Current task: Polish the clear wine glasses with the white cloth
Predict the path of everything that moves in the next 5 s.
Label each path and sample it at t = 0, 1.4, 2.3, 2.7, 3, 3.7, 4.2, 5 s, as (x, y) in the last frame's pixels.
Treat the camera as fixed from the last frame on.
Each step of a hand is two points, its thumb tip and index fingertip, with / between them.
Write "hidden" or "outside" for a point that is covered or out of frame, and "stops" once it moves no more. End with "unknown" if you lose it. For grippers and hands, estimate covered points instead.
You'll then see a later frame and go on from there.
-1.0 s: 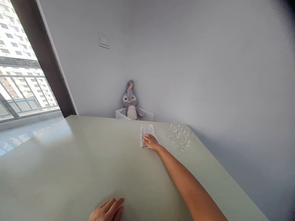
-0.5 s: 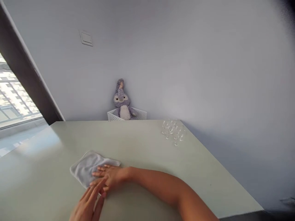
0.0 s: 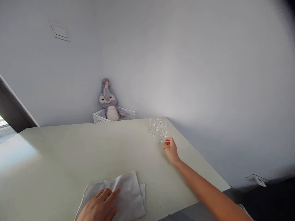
clear wine glass: (165, 134) (92, 137) (70, 136) stops
clear wine glass: hidden (124, 132) (100, 132) (87, 133) stops
clear wine glass: hidden hidden (152, 127) (152, 126) (141, 129) (90, 142) (75, 141) (70, 142)
clear wine glass: hidden hidden hidden hidden (162, 130) (163, 131) (141, 136) (85, 140)
left hand: (115, 205)/(120, 191) (99, 140)/(98, 139) unknown
right hand: (163, 144)/(164, 140) (121, 142)/(122, 136) (145, 135)/(147, 131) (147, 131)/(150, 126) (138, 136)/(139, 131) (162, 136)/(165, 134) (140, 139)/(140, 138) (83, 148)/(84, 146)

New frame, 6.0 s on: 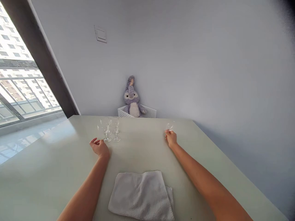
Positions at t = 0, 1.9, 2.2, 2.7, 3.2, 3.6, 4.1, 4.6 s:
white cloth: (142, 195) (181, 150) (169, 159) (168, 154) (168, 148) (148, 160) (159, 152) (150, 154)
clear wine glass: hidden (125, 141) (126, 142) (134, 135) (147, 142) (145, 145) (154, 140) (148, 145)
left hand: (103, 140)/(97, 139) (126, 148)/(127, 139) (130, 145)/(128, 138) (139, 140)/(135, 134) (151, 146)/(144, 136) (149, 151)/(146, 138) (151, 149)/(152, 144) (146, 143)/(149, 143)

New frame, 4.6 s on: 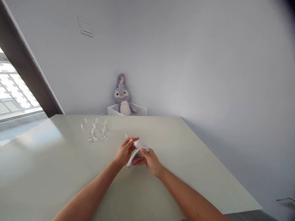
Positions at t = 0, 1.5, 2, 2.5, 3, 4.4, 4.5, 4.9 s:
white cloth: (138, 152) (147, 146) (149, 145) (140, 140) (142, 142) (140, 160) (136, 166) (139, 172)
clear wine glass: (135, 142) (145, 141) (144, 143) (138, 142) (143, 139) (134, 145) (129, 141) (147, 151)
left hand: (132, 139)/(136, 140) (135, 145)/(138, 140) (135, 146)/(136, 145) (137, 150)/(137, 153) (137, 147)/(139, 146) (140, 148)/(133, 137) (135, 144)/(127, 134) (148, 157)/(146, 143)
right hand: (142, 148)/(136, 151) (148, 142)/(145, 146) (151, 147)/(149, 149) (141, 153)/(139, 145) (148, 141)/(142, 143) (141, 148)/(139, 154) (138, 153)/(139, 157) (144, 148)/(142, 147)

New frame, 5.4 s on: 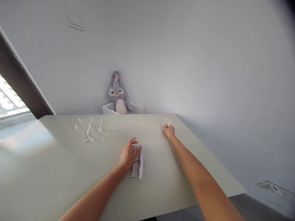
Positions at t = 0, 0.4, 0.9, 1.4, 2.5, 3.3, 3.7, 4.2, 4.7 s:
white cloth: (137, 163) (137, 163) (137, 163) (141, 155) (141, 150) (140, 150) (141, 147) (140, 145) (140, 152)
clear wine glass: (97, 129) (97, 129) (97, 129) (99, 131) (132, 142) (132, 144) (133, 143) (138, 140) (138, 144)
left hand: (137, 147)/(136, 139) (132, 143)/(130, 137) (90, 133)/(94, 134) (95, 133)/(101, 133) (138, 146)/(140, 138) (135, 142)/(137, 138) (138, 145)/(138, 136) (130, 140)/(131, 136) (134, 147)/(136, 141)
right hand: (165, 127)/(163, 128) (165, 127)/(166, 125) (146, 138)/(147, 144) (146, 140)/(144, 141) (145, 142)/(140, 149) (136, 156)/(134, 154) (144, 141)/(137, 146) (139, 148)/(140, 150) (145, 144)/(142, 150)

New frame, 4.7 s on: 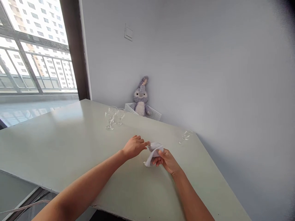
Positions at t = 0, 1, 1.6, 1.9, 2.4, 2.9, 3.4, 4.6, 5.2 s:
white cloth: (154, 153) (170, 147) (157, 152) (155, 161) (155, 162) (155, 162) (161, 158) (155, 163) (155, 157)
clear wine glass: (152, 147) (149, 137) (154, 141) (155, 144) (152, 151) (153, 151) (155, 147) (151, 153) (153, 149)
left hand: (146, 148)/(149, 143) (142, 139)/(144, 135) (144, 143)/(148, 139) (146, 146)/(149, 140) (147, 152)/(149, 150) (150, 155)/(144, 156) (150, 149)/(149, 150) (148, 156)/(146, 159) (149, 152)/(147, 154)
right hand: (159, 149)/(154, 153) (179, 143)/(174, 147) (159, 149)/(157, 151) (159, 155)/(155, 150) (156, 161)/(158, 164) (156, 159)/(155, 161) (162, 151)/(159, 152) (157, 163)/(156, 164) (158, 154)/(156, 156)

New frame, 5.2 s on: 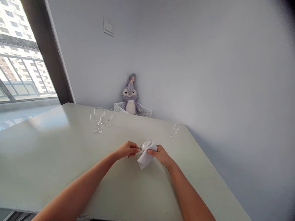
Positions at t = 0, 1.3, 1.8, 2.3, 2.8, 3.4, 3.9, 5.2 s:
white cloth: (147, 155) (148, 137) (142, 147) (141, 156) (127, 153) (134, 158) (134, 158) (151, 146)
clear wine glass: (95, 122) (95, 122) (95, 122) (95, 122) (95, 122) (95, 122) (95, 122) (123, 126)
clear wine glass: (144, 147) (142, 139) (145, 138) (137, 143) (119, 130) (164, 128) (166, 128) (167, 128)
left hand: (140, 150)/(139, 153) (135, 145)/(134, 148) (142, 147)/(142, 151) (143, 142)/(140, 138) (120, 125)/(114, 125) (138, 143)/(134, 132) (129, 137)/(126, 131) (120, 126)/(122, 124)
right hand: (149, 151)/(147, 153) (146, 149)/(145, 142) (149, 143)/(142, 141) (140, 150)/(140, 154) (128, 168)/(128, 156) (160, 134)/(159, 133) (164, 133)/(164, 133) (160, 140)/(160, 141)

